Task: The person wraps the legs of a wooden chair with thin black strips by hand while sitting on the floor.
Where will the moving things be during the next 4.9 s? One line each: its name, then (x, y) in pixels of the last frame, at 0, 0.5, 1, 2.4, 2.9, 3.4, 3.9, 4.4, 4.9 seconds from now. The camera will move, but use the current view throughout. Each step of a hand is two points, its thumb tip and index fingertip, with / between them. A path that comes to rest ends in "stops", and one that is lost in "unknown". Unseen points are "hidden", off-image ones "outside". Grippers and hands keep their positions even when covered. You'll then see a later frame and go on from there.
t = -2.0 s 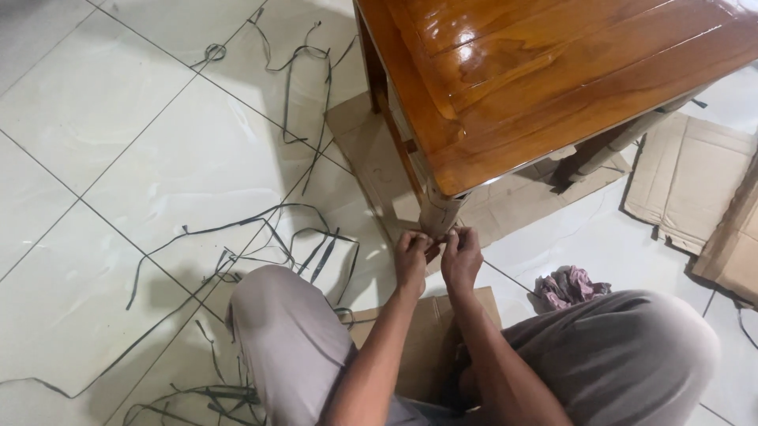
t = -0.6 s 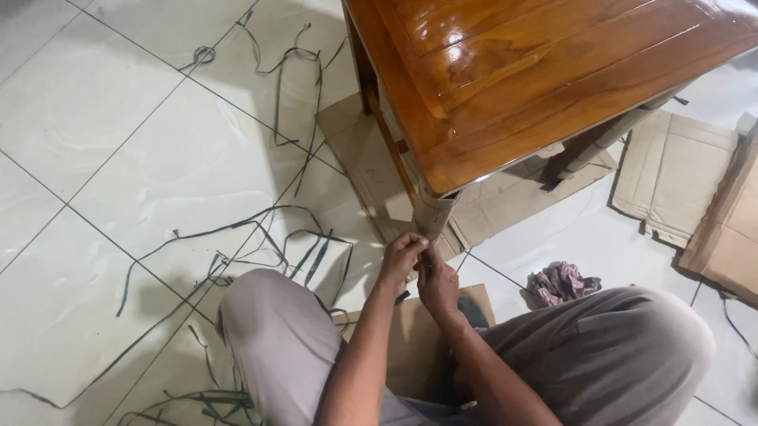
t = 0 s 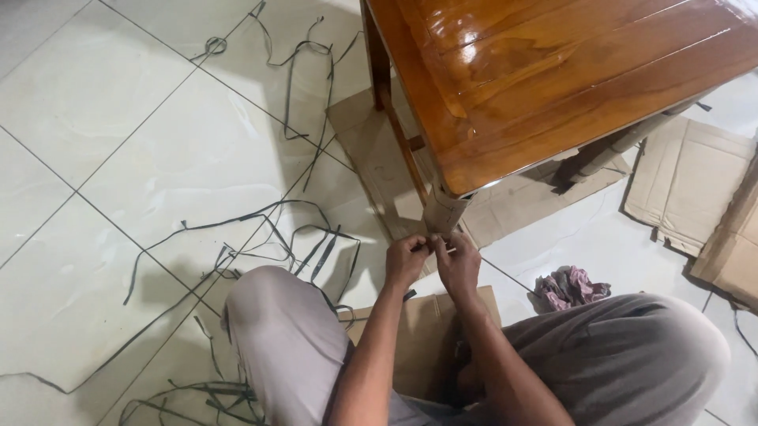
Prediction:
left hand: (432, 250)/(431, 245) (426, 246)/(425, 237) (428, 236)/(428, 235) (437, 242)/(436, 240) (435, 240)/(435, 238) (438, 240)/(437, 241) (424, 231)/(433, 236) (437, 234)/(435, 236) (437, 242)/(434, 235)
right hand: (434, 236)/(439, 241) (434, 236)/(439, 242) (438, 249)/(441, 243) (447, 253)/(447, 250) (441, 247)/(440, 240) (444, 243)/(442, 241) (446, 238)/(447, 239) (446, 242)/(450, 238) (444, 247)/(439, 241)

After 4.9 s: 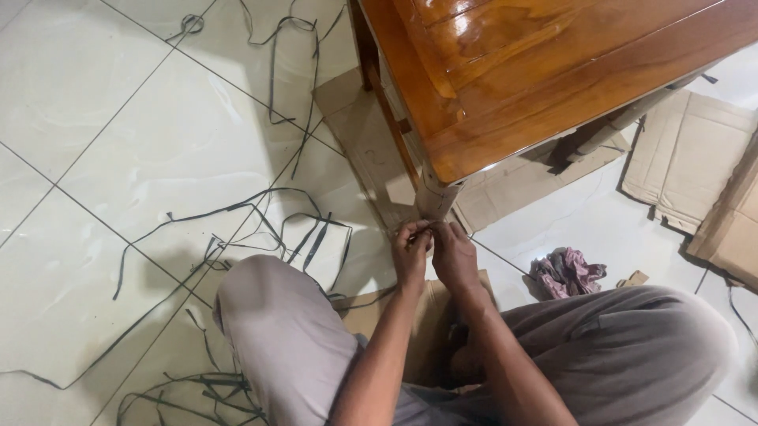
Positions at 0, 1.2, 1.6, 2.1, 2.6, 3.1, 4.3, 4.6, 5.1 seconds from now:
left hand: (428, 232)/(426, 225) (418, 219)/(418, 224) (423, 222)/(427, 226) (416, 217)/(417, 223) (419, 216)/(417, 220) (420, 223)/(418, 233) (427, 226)/(427, 227) (426, 224)/(434, 219) (427, 220)/(434, 218)
right hand: (435, 237)/(431, 231) (446, 222)/(449, 221) (448, 228)/(446, 219) (444, 226)/(446, 224) (435, 238)/(431, 233) (445, 221)/(445, 228) (429, 229)/(430, 227) stops

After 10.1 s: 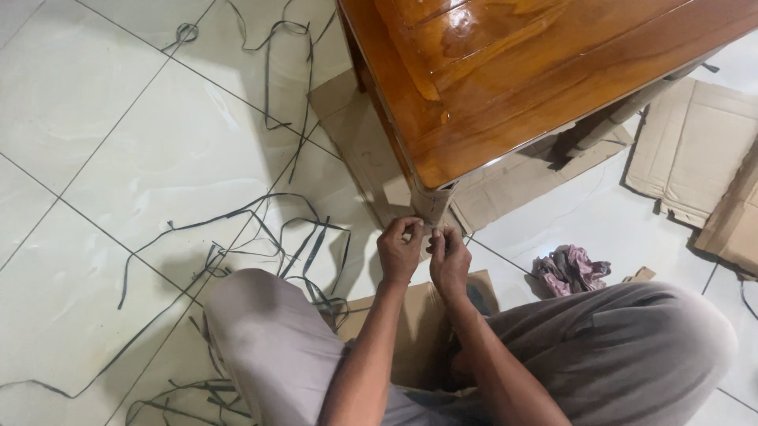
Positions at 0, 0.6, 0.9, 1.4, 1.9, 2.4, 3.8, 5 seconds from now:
right hand: (440, 232)/(435, 238) (446, 236)/(441, 241) (445, 239)/(439, 243) (441, 239)/(436, 242) (441, 241)/(434, 244) (437, 242)/(432, 248) (428, 241)/(429, 244) (425, 242)/(421, 247)

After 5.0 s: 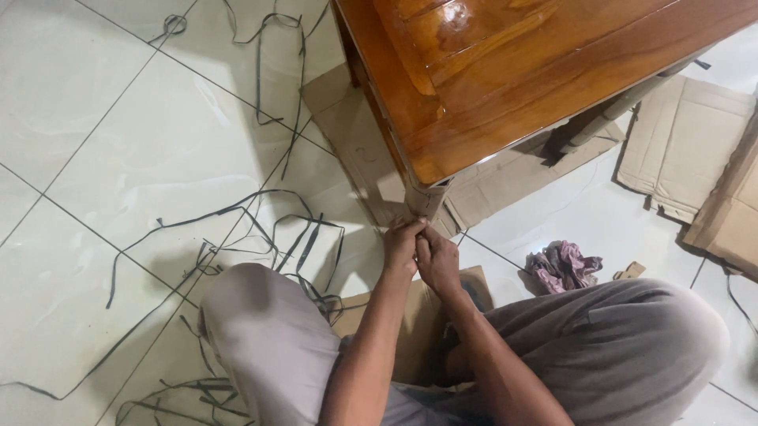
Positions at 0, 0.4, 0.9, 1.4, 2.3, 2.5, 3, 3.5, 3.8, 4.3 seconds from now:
left hand: (423, 217)/(421, 220) (427, 218)/(422, 221) (417, 223)/(410, 221) (400, 233)/(398, 229) (372, 267)/(373, 264) (375, 277)/(368, 268) (361, 295)/(344, 286) (329, 303)/(327, 302) (321, 309)/(321, 302) (304, 330)/(302, 326)
right hand: (421, 240)/(417, 244) (415, 247)/(417, 255) (414, 258)/(416, 264) (415, 267)/(416, 271) (402, 297)/(398, 291) (398, 289)/(401, 280) (388, 289)/(388, 282) (373, 294)/(370, 283) (363, 296)/(359, 286) (346, 310)/(342, 305)

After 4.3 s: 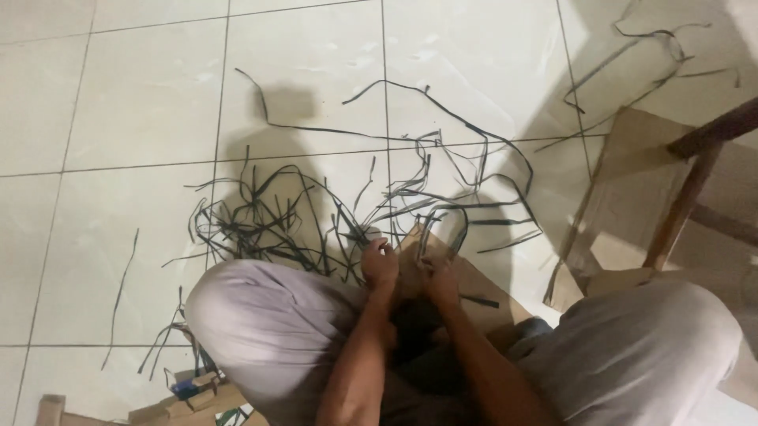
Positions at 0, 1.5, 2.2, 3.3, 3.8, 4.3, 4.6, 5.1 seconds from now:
thin black plastic strip: hidden hidden hidden (386, 162) (494, 221) (539, 256) (543, 304) (650, 361)
left hand: (386, 244)/(387, 240) (375, 241)/(374, 231) (289, 216)/(274, 207) (390, 174)/(377, 169) (500, 225)/(490, 221) (534, 264)/(533, 258) (533, 280)/(536, 275) (586, 307)/(595, 269)
right hand: (422, 265)/(422, 260) (382, 257)/(384, 247) (391, 260)/(395, 251) (433, 226)/(436, 226) (499, 215)/(499, 220) (565, 248)/(560, 255) (590, 300)/(584, 305) (633, 371)/(628, 370)

